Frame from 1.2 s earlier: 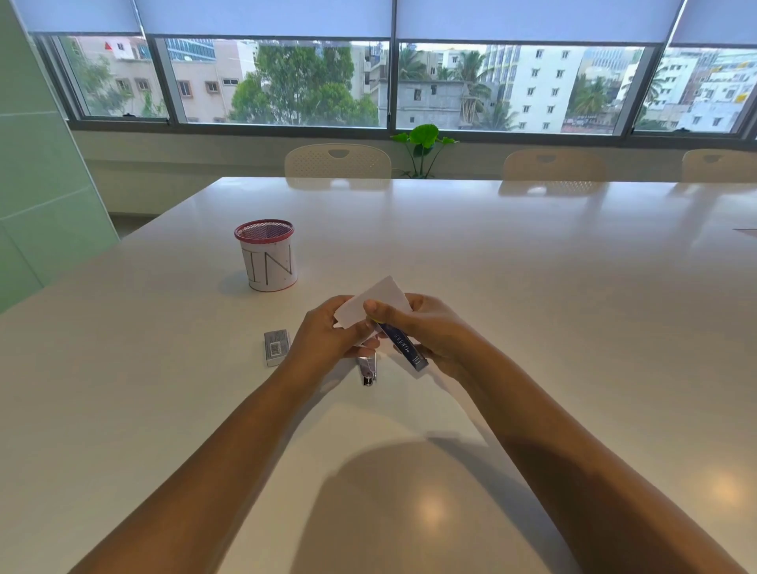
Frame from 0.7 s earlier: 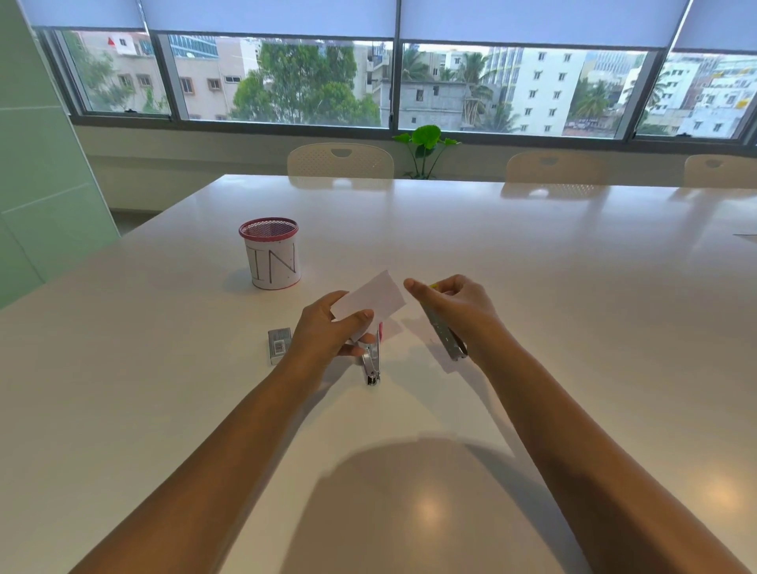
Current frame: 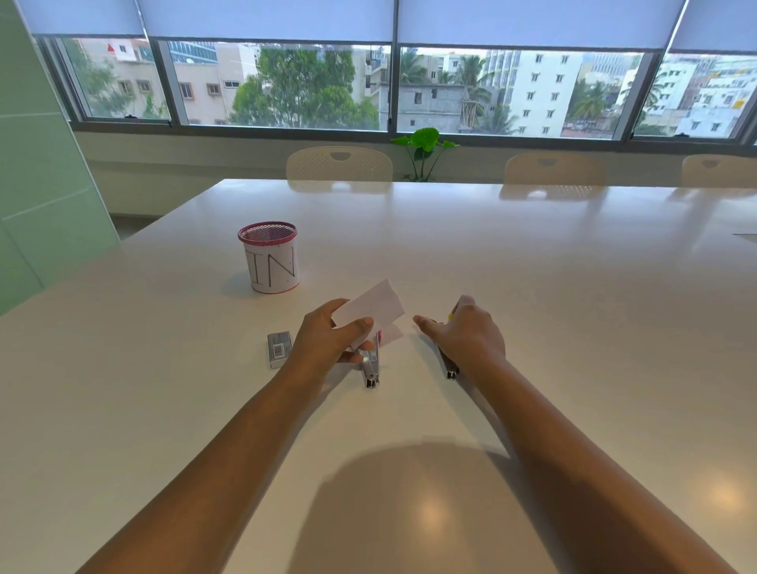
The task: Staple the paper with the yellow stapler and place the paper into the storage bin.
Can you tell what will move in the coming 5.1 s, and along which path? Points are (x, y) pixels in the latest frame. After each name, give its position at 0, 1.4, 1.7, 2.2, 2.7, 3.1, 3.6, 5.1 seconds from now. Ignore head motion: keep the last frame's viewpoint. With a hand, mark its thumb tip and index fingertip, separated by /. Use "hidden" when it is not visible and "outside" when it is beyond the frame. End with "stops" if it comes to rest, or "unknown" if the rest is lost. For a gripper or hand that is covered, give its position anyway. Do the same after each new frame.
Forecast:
small white paper: (370, 309) (369, 306) (380, 320) (376, 313) (365, 314) (358, 314) (365, 316) (365, 316)
left hand: (369, 312)/(366, 300) (348, 298)/(359, 298) (347, 286)/(360, 305) (351, 293)/(364, 304) (351, 287)/(360, 304) (367, 303)/(371, 303) (367, 308)/(373, 317) (369, 304)/(366, 299)
right hand: (418, 312)/(456, 313) (385, 303)/(384, 293) (391, 288)/(392, 303) (388, 287)/(398, 307) (371, 306)/(374, 321) (377, 302)/(368, 316) (369, 314)/(368, 322) (371, 316)/(366, 318)

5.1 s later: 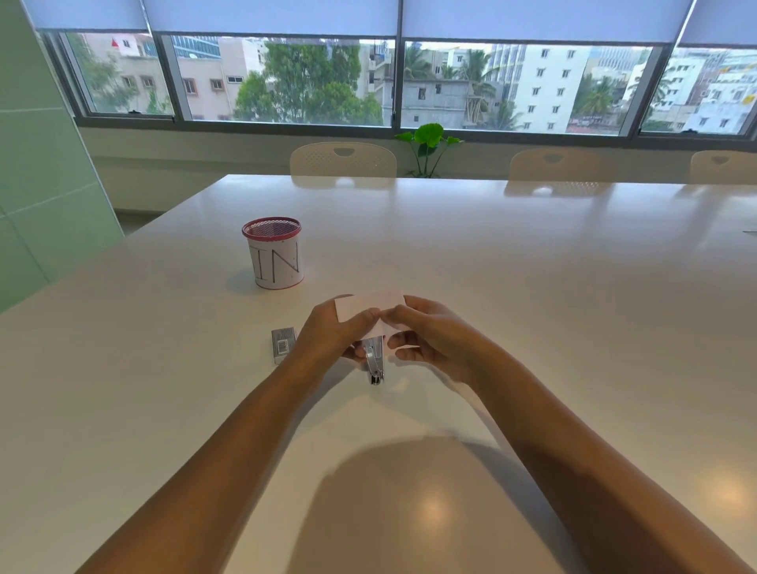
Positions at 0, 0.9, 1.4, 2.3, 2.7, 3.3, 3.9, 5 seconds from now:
small white paper: (370, 312) (374, 324) (376, 317) (356, 268) (277, 199) (270, 226) hidden hidden
left hand: (374, 300)/(371, 295) (363, 288)/(370, 297) (379, 303)/(378, 307) (277, 294)/(293, 315) (288, 298)/(291, 309) (301, 297)/(298, 306) (294, 298)/(296, 306) (384, 350)/(363, 323)
right hand: (376, 312)/(371, 314) (376, 306)/(377, 321) (383, 312)/(378, 318) (377, 270)/(379, 252) (293, 184)/(295, 181) (275, 215)/(288, 223) (265, 216)/(286, 208) (434, 353)/(464, 313)

